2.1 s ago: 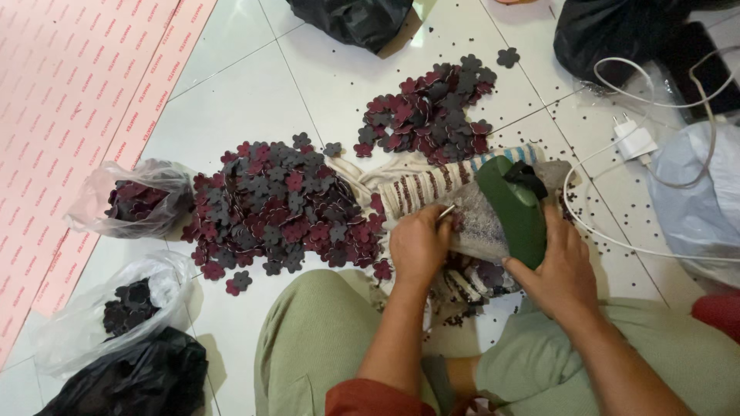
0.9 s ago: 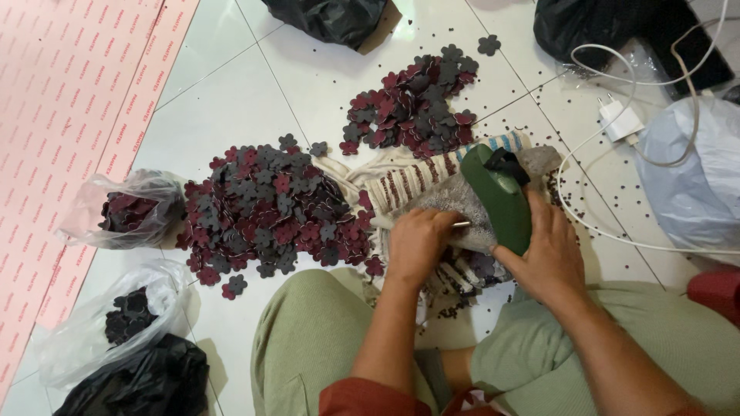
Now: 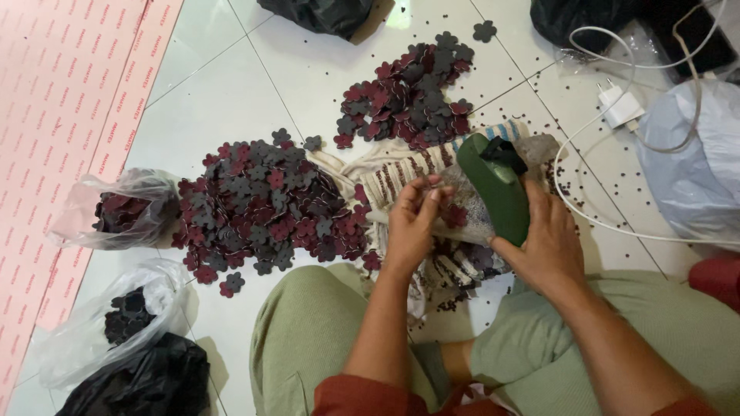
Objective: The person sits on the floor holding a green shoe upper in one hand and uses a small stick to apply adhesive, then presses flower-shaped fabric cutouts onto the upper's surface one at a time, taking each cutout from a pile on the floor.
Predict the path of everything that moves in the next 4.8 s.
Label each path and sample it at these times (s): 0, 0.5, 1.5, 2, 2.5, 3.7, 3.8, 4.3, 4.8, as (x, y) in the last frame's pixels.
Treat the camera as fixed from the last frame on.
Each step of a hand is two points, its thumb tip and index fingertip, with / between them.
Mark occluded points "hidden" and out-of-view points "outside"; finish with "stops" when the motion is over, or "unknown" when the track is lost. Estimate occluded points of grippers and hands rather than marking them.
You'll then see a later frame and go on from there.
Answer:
green shoe last: (495, 187) (495, 187) (495, 187) (494, 186) (494, 186) (509, 209) (587, 195) (501, 217) (496, 242)
small metal stick tool: (435, 187) (441, 193) (440, 195) (444, 197) (450, 201) hidden hidden hidden hidden
left hand: (435, 191)/(437, 178) (446, 198)/(449, 190) (445, 198)/(450, 190) (449, 201)/(454, 191) (457, 210)/(459, 197) (456, 219)/(458, 202) (460, 218)/(460, 204) (449, 211)/(448, 200) (440, 199)/(446, 194)
right hand: (493, 242)/(532, 177) (494, 243)/(533, 180) (493, 243)/(533, 179) (493, 242)/(532, 179) (494, 243)/(532, 178) (511, 283)/(555, 207) (525, 288)/(547, 231) (498, 274)/(547, 205) (511, 302)/(529, 230)

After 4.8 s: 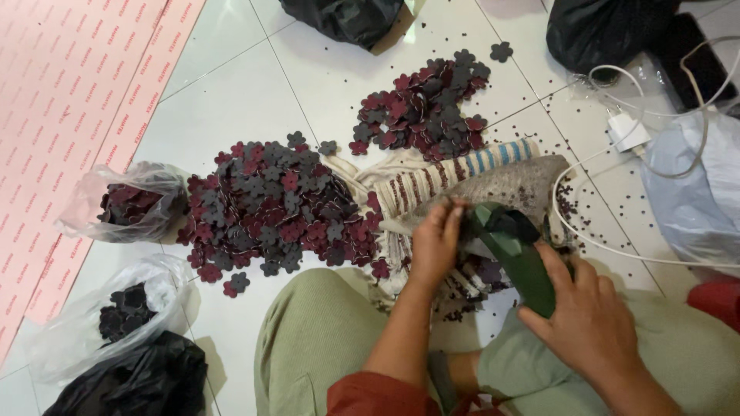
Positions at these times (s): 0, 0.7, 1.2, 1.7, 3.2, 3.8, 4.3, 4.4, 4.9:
green shoe last: (511, 254) (503, 188) (494, 165) (493, 161) (495, 160) (494, 160) (498, 168) (499, 181) (491, 232)
small metal stick tool: hidden (444, 211) (399, 151) (404, 134) (441, 202) (449, 202) hidden hidden hidden
left hand: (458, 210)/(463, 205) (453, 222)/(444, 217) (402, 158)/(401, 156) (419, 137)/(409, 140) (449, 207)/(450, 201) (458, 207)/(462, 202) (466, 223)/(469, 213) (467, 224)/(468, 213) (465, 233)/(466, 218)
right hand: (524, 314)/(545, 244) (498, 239)/(538, 176) (484, 218)/(525, 158) (488, 213)/(521, 149) (491, 214)/(523, 150) (493, 214)/(523, 151) (498, 231)/(530, 154) (503, 241)/(534, 162) (505, 299)/(539, 223)

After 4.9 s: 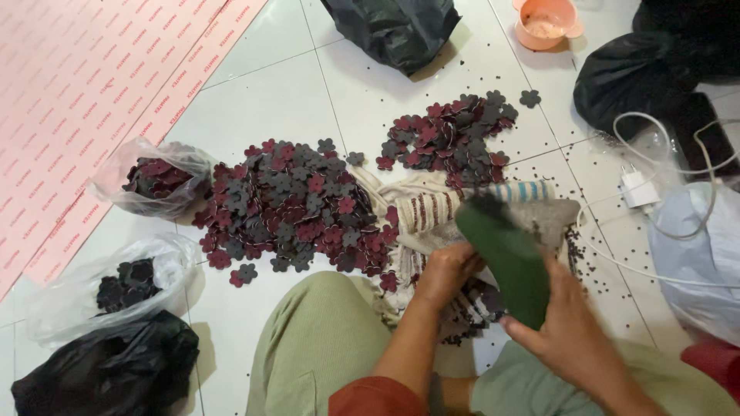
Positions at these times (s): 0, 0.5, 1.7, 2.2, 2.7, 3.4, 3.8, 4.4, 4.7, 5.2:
green shoe last: (509, 260) (678, 337) (539, 289) (526, 289) (549, 267) (546, 264) stops
small metal stick tool: hidden hidden hidden (419, 210) (472, 237) (474, 243) (405, 204) (416, 153) (409, 152) (478, 224)
left hand: (480, 259)/(483, 245) (484, 253)/(485, 237) (479, 250)/(480, 236) (430, 219)/(432, 213) (476, 249)/(470, 240) (479, 252)/(476, 240) (413, 215)/(396, 203) (413, 162)/(413, 151) (405, 155)/(401, 153) (467, 230)/(469, 223)
right hand: (514, 327)/(556, 258) (556, 329)/(632, 249) (533, 348)/(576, 282) (524, 348)/(564, 283) (529, 313)/(581, 266) (526, 313)/(584, 262) stops

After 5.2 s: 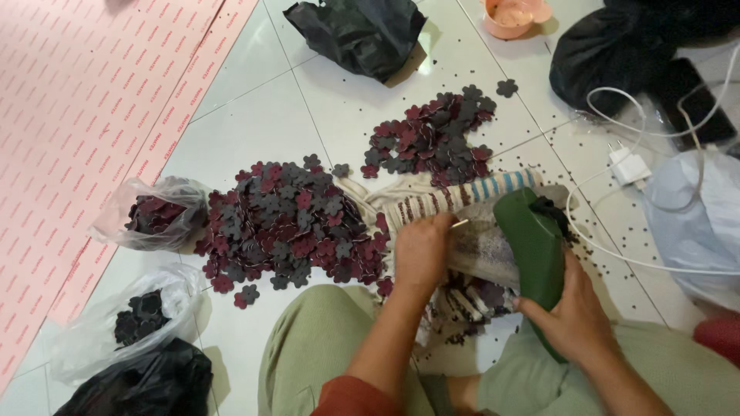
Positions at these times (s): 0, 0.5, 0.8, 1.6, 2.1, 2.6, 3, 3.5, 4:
green shoe last: (533, 250) (533, 250) (533, 251) (533, 251) (530, 249) (572, 249) (501, 260) (642, 335) (582, 255)
small metal stick tool: (459, 223) (465, 254) (458, 227) (452, 229) hidden hidden hidden hidden hidden
left hand: (449, 230)/(450, 222) (454, 255)/(453, 252) (463, 232)/(467, 224) (459, 234)/(463, 227) (473, 244)/(475, 240) (474, 247)/(474, 238) (471, 252)/(468, 245) (473, 251)/(474, 236) (475, 251)/(473, 235)
right hand: (519, 302)/(572, 244) (519, 303)/(572, 245) (519, 303)/(574, 246) (516, 302)/(572, 245) (511, 308)/(570, 248) (533, 346)/(576, 274) (503, 328)/(545, 258) (514, 332)/(551, 266) (543, 349)/(585, 285)

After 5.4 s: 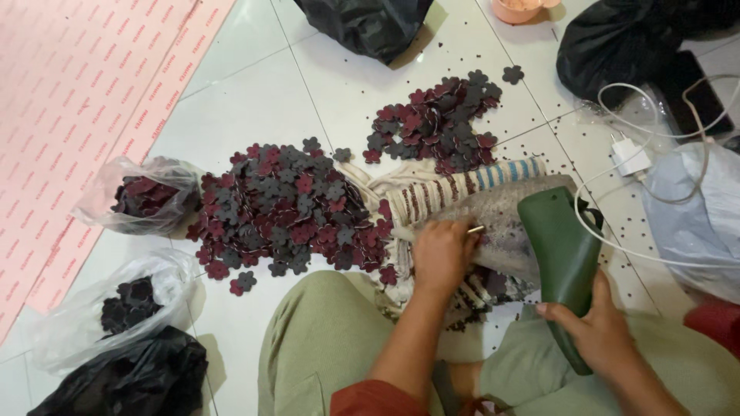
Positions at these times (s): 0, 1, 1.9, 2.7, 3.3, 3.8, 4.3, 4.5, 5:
green shoe last: (562, 257) (544, 248) (542, 246) (530, 250) (559, 239) (540, 242) stops
small metal stick tool: (475, 229) (413, 133) (480, 243) (470, 232) (469, 228) (464, 211) (430, 217) (441, 207) (485, 220)
maroon flower cutout: hidden hidden (482, 226) (483, 224) (488, 222) (476, 230) (466, 237) stops
grey and maroon flower cutout: hidden hidden hidden hidden hidden (487, 219) (489, 236) stops
left hand: (475, 237)/(468, 228) (417, 141)/(409, 137) (475, 248)/(466, 246) (466, 241)/(461, 233) (479, 243)/(466, 228) (473, 215)/(467, 208) (441, 220)/(430, 225) (446, 215)/(437, 209) (488, 225)/(478, 211)
right hand: (541, 307)/(587, 262) (525, 299)/(573, 247) (528, 302)/(582, 245) (521, 312)/(568, 247) (535, 293)/(590, 243) (526, 301)/(581, 241) (526, 303)/(571, 238) stops

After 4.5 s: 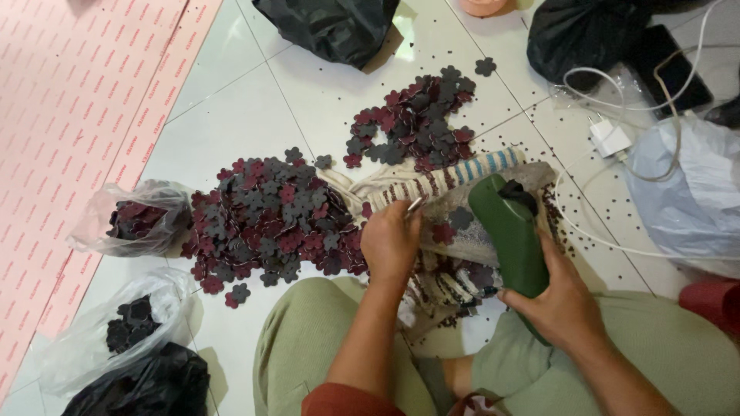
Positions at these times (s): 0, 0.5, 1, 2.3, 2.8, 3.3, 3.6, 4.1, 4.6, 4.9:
green shoe last: (509, 236) (513, 233) (514, 234) (518, 232) (517, 231) (503, 253) (647, 303) (495, 249) (486, 243) (569, 233)
small metal stick tool: (414, 206) (460, 214) (469, 205) (417, 218) (434, 220) hidden hidden hidden hidden hidden
left hand: (419, 213)/(411, 208) (464, 219)/(452, 206) (458, 213)/(457, 206) (433, 221)/(433, 216) (440, 225)/(444, 220) (447, 229)/(447, 221) stops
right hand: (504, 293)/(542, 225) (506, 292)/(546, 226) (506, 291)/(547, 225) (508, 291)/(554, 225) (506, 293)/(552, 223) (508, 320)/(545, 237) (515, 338)/(555, 254) (499, 331)/(539, 249) (487, 317)/(528, 237) (524, 330)/(579, 242)

